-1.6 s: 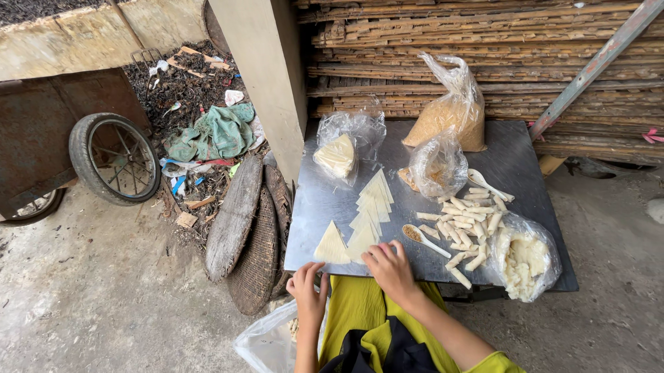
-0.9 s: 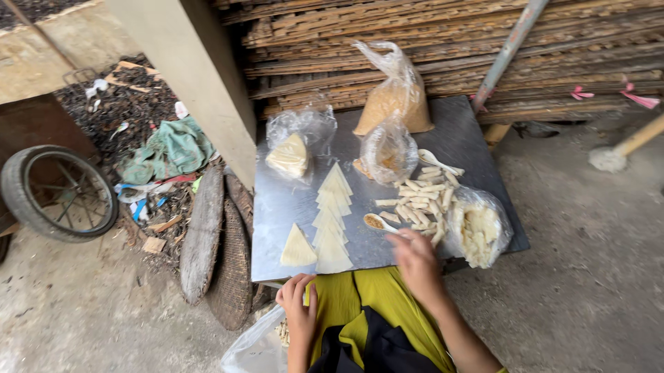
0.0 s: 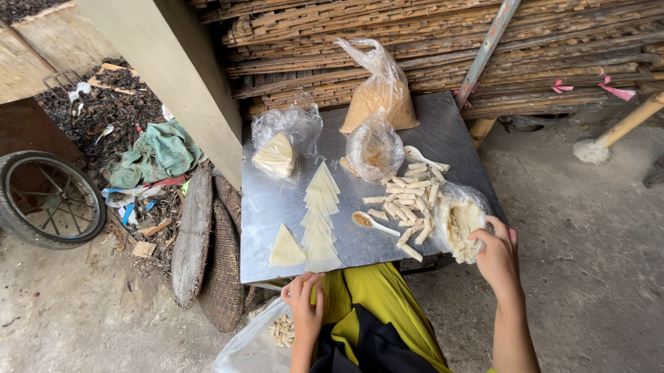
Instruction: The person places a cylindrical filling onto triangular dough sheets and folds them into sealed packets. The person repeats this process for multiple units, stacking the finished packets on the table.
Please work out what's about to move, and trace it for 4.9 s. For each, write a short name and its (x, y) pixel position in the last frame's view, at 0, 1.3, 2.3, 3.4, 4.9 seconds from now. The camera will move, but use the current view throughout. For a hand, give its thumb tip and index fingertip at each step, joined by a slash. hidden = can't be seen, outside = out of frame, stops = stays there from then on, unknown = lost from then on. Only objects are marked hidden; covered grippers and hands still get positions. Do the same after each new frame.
left hand: (320, 286)/(320, 276) (330, 252)/(302, 233) (317, 245)/(302, 228) (310, 236)/(302, 221) (307, 217)/(305, 205)
right hand: (483, 249)/(468, 241) (344, 220)/(320, 202) (330, 224)/(323, 209) (338, 220)/(308, 210) (343, 191)/(319, 168)

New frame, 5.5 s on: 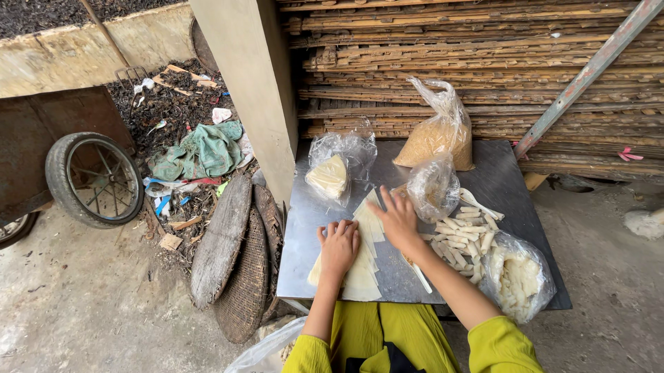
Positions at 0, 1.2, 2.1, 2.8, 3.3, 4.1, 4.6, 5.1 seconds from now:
left hand: (356, 232)/(354, 223) (485, 309)/(498, 291) (496, 334)/(503, 312) (501, 328)/(507, 308) (430, 301)/(443, 286) (360, 232)/(357, 220) stops
right hand: (388, 218)/(372, 203) (526, 326)/(512, 308) (539, 355)/(527, 328) (538, 349)/(526, 319) (489, 297)/(470, 274) (389, 209)/(373, 198) (387, 211)/(371, 200) (391, 195)/(375, 170)

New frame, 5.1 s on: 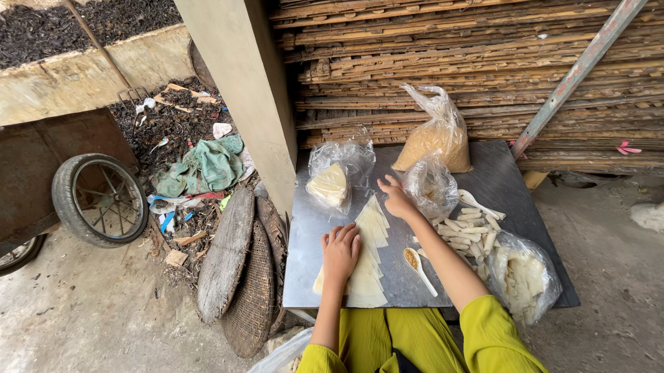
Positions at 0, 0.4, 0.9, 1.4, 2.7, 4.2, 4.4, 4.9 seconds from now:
white plastic soup spoon: (419, 269) (419, 269) (411, 261) (413, 266) (374, 290) (419, 270) stops
left hand: (358, 237)/(356, 228) (358, 238)/(356, 225) (351, 254)/(354, 249) (353, 310)/(354, 300) (364, 302)/(363, 296) (362, 295)/(362, 288) (362, 285)/(362, 279) (363, 288)/(363, 282)
right hand: (389, 199)/(371, 175) (394, 214)/(369, 196) (412, 267)/(422, 259) (427, 276)/(430, 273) (400, 300)/(392, 289) (371, 292)/(373, 286) (372, 283)/(374, 280) (371, 286)/(372, 282)

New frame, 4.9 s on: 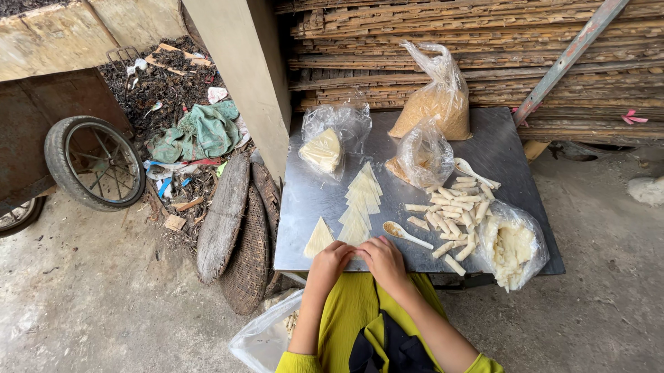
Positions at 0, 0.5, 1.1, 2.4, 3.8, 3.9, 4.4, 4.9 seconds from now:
white plastic soup spoon: (406, 234) (406, 234) (406, 234) (406, 234) (406, 234) (406, 234) (409, 219) (422, 164)
triangular dough sheet: (356, 251) (354, 248) (357, 244) (354, 237) (468, 200) hidden hidden hidden
left hand: (352, 254)/(352, 249) (352, 251)/(352, 245) (353, 250)/(353, 245) (352, 240)/(352, 235) (350, 259)/(349, 256) (350, 257)/(350, 254) (351, 258)/(351, 253) (346, 261)/(350, 249)
right hand: (360, 252)/(362, 248) (360, 251)/(360, 248) (362, 247)/(360, 241) (361, 239)/(359, 231) (466, 197)/(467, 194) (462, 204)/(464, 199) (423, 226)/(422, 223) (434, 163)/(433, 164)

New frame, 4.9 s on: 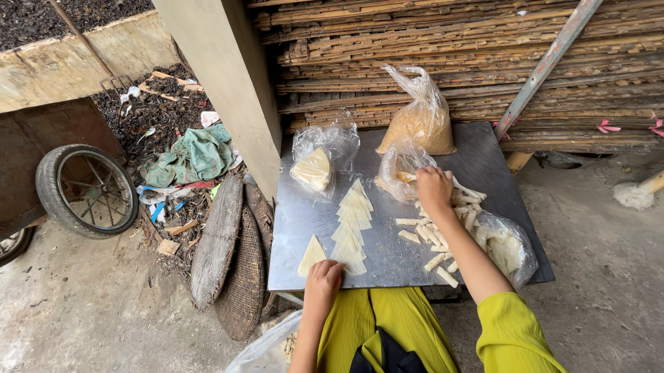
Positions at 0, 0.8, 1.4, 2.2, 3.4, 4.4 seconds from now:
white plastic soup spoon: (409, 177) (414, 183) (429, 181) (359, 260) (389, 248) (392, 254)
right hand: (422, 175)/(420, 176) (426, 182)/(422, 181) (447, 179)/(445, 179) (377, 262)/(372, 256) (403, 251)/(404, 247) (349, 265)/(351, 261)

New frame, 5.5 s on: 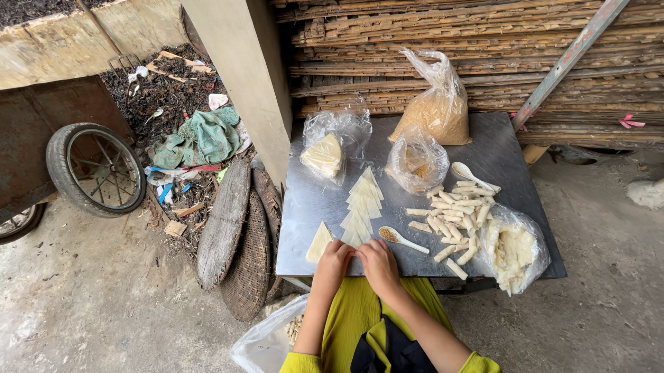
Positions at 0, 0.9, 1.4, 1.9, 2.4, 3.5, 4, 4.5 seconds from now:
triangular dough sheet: (356, 252) (355, 244) (357, 241) (352, 242) (353, 243) (353, 232) (357, 227) (455, 202)
left hand: (352, 253)/(352, 251) (352, 250)/(352, 242) (353, 246)/(352, 243) (345, 247)/(344, 237) (346, 252)/(347, 246) (351, 237)/(352, 229) (352, 238)/(347, 219) (344, 252)/(342, 239)
right hand: (359, 252)/(359, 250) (360, 247)/(359, 243) (359, 242)/(358, 240) (362, 244)/(358, 240) (363, 243)/(360, 239) (358, 239)/(358, 230) (360, 232)/(360, 222) (439, 217)/(447, 210)

